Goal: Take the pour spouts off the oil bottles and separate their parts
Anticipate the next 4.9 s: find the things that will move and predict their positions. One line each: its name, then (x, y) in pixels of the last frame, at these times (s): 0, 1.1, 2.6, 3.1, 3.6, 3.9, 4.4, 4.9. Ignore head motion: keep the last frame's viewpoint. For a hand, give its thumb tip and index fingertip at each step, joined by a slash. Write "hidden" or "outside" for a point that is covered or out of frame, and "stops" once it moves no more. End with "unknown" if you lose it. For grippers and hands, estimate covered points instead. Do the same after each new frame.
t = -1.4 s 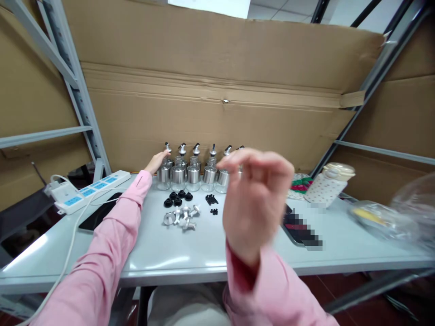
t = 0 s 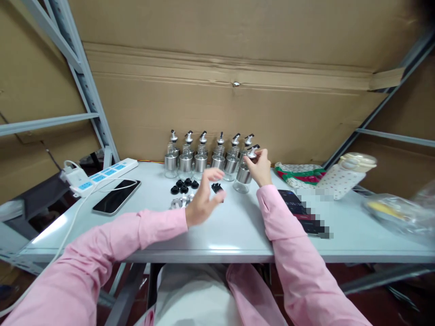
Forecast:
glass oil bottle with steel sleeve: (245, 173) (220, 223) (222, 223) (247, 207) (243, 175) (241, 168) stops
silver metal pour spout: (251, 152) (230, 198) (269, 213) (270, 182) (248, 158) (250, 156) (242, 170) (212, 200)
black spout lever cap: (256, 147) (233, 188) (292, 219) (278, 174) (249, 153) (252, 152) (234, 168) (211, 190)
black round spout stopper: hidden hidden (255, 213) hidden hidden hidden (244, 173) (214, 206)
left hand: (222, 190)/(219, 179) (229, 254)/(234, 236) (230, 254)/(237, 229) (232, 242)/(230, 198) (231, 241)/(240, 214) (229, 240)/(239, 220) (228, 224)/(227, 204) (224, 207)/(221, 213)
right hand: (243, 156)/(253, 154) (227, 203)/(222, 189) (268, 226)/(259, 200) (266, 184)/(267, 180) (241, 161)/(244, 164) (246, 156)/(246, 158) (241, 166)/(238, 170) (211, 201)/(214, 200)

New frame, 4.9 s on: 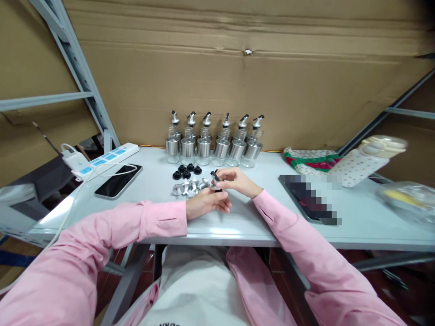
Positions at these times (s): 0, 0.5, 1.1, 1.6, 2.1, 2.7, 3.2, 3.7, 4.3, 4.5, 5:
silver metal pour spout: (215, 186) (216, 186) (212, 185) (213, 186) (213, 187) (214, 189) (216, 190) (219, 191) (218, 199) (219, 204) (220, 202)
black spout lever cap: (214, 175) (216, 176) (214, 175) (214, 177) (214, 176) (217, 178) (218, 180) (221, 183) (232, 176) (236, 173) (233, 168)
left hand: (228, 192)/(224, 199) (218, 177)/(215, 200) (227, 191)/(218, 200) (229, 196)/(219, 202) (229, 197)/(219, 203) (228, 201)/(213, 205) (226, 203)/(221, 205) (220, 207)/(215, 207) (227, 214)/(216, 216) (235, 224)/(225, 216) (233, 219)/(225, 208)
right hand: (214, 187)/(218, 185) (214, 184)/(217, 184) (213, 183)/(209, 173) (213, 183)/(209, 174) (212, 183)/(209, 174) (213, 186)/(214, 179) (210, 190)/(218, 183) (212, 192)/(221, 188) (218, 192)/(220, 195) (241, 165)/(231, 179) (234, 168)/(230, 169)

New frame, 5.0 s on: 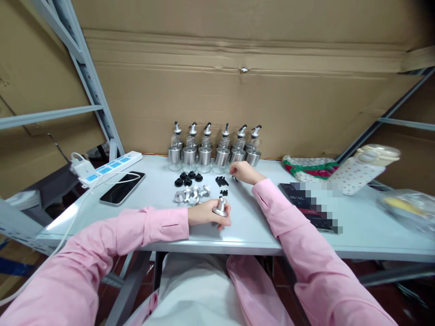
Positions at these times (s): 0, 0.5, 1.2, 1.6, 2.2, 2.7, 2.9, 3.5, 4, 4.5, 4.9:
silver metal pour spout: (220, 208) (220, 208) (220, 204) (219, 204) (219, 207) (219, 207) (221, 215) (223, 232) stops
black spout lever cap: (233, 176) (243, 178) (235, 178) (227, 181) (227, 181) (227, 181) (227, 181) (227, 181) (227, 181) (227, 181) hidden
tiny black spout plug: hidden hidden hidden hidden (221, 197) (218, 192) (213, 194) (202, 198) (199, 199) (230, 190) (225, 191)
left hand: (233, 225)/(226, 214) (235, 226)/(227, 216) (236, 215)/(227, 215) (234, 217)/(227, 214) (230, 223)/(228, 220) (236, 225)/(229, 219) (237, 233)/(230, 225) (233, 245)/(231, 243) stops
right hand: (234, 175)/(230, 177) (246, 176)/(242, 177) (241, 176)/(234, 177) (234, 176)/(226, 178) (221, 198)/(217, 200) (214, 187)/(222, 192) (224, 171)/(229, 178) (202, 197)/(199, 196) (200, 200)/(198, 199) (231, 193)/(229, 190) (228, 197)/(223, 191)

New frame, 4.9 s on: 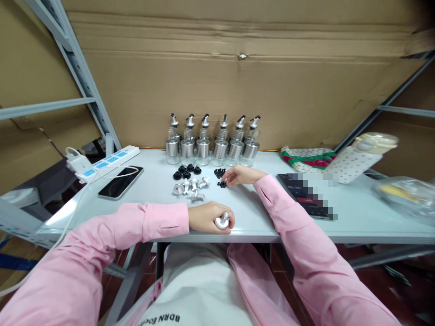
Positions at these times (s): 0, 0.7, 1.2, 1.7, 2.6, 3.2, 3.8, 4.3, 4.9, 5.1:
silver metal pour spout: (222, 222) (222, 221) (223, 222) (223, 222) (223, 217) (218, 202) (212, 187) (220, 175) (220, 167) (221, 165)
tiny black spout plug: (224, 183) (221, 185) (219, 188) (217, 189) (224, 186) hidden hidden (231, 189) stops
black round spout stopper: hidden hidden hidden hidden hidden hidden hidden (214, 175) (215, 167) (216, 165)
left hand: (232, 234)/(229, 231) (231, 234)/(229, 231) (231, 234)/(229, 231) (232, 234)/(230, 231) (233, 234)/(231, 228) (235, 220)/(224, 213) (212, 203)/(216, 191) (215, 181)/(211, 184) (213, 169)/(210, 168) (212, 168)/(212, 166)
right hand: (227, 189)/(222, 184) (222, 191)/(217, 184) (219, 190)/(217, 186) (217, 191)/(216, 188) (225, 191)/(224, 189) (222, 201)/(215, 198) (216, 191)/(212, 185) (222, 177)/(225, 174) (222, 160)/(231, 173) (224, 161)/(229, 175)

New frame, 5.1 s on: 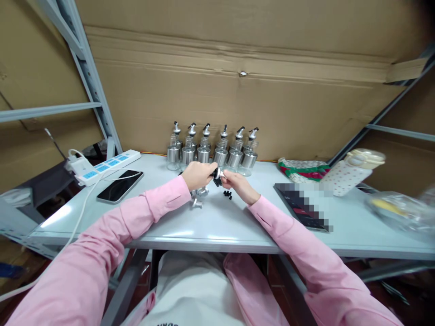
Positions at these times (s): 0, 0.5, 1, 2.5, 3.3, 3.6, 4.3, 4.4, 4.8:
silver metal pour spout: (220, 174) (226, 178) (230, 180) (229, 162) (226, 164) (225, 164) (204, 192) stops
black round spout stopper: (216, 174) (221, 177) (224, 180) (193, 173) (195, 180) (196, 183) (195, 180) stops
left hand: (212, 176)/(211, 174) (226, 169)/(215, 182) (225, 175)/(214, 185) (190, 175)/(191, 173) (187, 181)/(195, 178) (193, 183)/(197, 183) (198, 207)/(204, 182) (198, 218)/(207, 187) (199, 216)/(207, 189)
right hand: (224, 170)/(228, 184) (229, 180)/(224, 176) (235, 186)/(233, 182) (236, 162)/(229, 173) (232, 165)/(225, 173) (231, 165)/(225, 174) (206, 197)/(205, 196) (205, 203)/(202, 192) (205, 207)/(202, 176)

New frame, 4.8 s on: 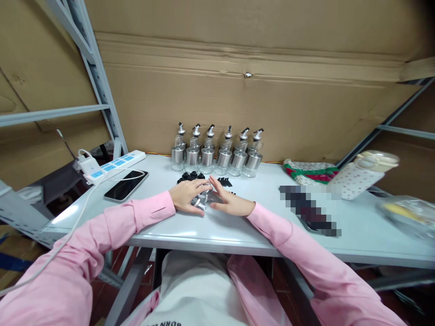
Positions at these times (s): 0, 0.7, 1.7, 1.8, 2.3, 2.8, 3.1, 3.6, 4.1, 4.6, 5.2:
glass oil bottle with steel sleeve: hidden (251, 150) (251, 150) (251, 150) (295, 130) (226, 209) (225, 211) (222, 212) (225, 214) (249, 207) (260, 194)
silver pour spout with black cap: (258, 135) (258, 135) (258, 135) (258, 135) (327, 94) (234, 174) (232, 182) (232, 183) (243, 176) (277, 172) (272, 165)
left hand: (203, 216)/(211, 189) (212, 215)/(216, 207) (227, 260)/(248, 236) (230, 259)/(248, 237) (235, 240)/(239, 201) (231, 238)/(238, 215) (231, 239)/(243, 214) (230, 240)/(236, 223) (232, 243)/(236, 223) (232, 230)/(237, 206) (233, 229)/(235, 218)
right hand: (209, 207)/(207, 176) (217, 200)/(212, 168) (270, 129)/(254, 140) (270, 131)/(256, 140) (299, 113)/(304, 107) (232, 192)/(242, 181) (226, 190)/(223, 176) (227, 188)/(225, 179) (245, 178)/(234, 177) (274, 174)/(268, 170) (269, 171)/(270, 161)

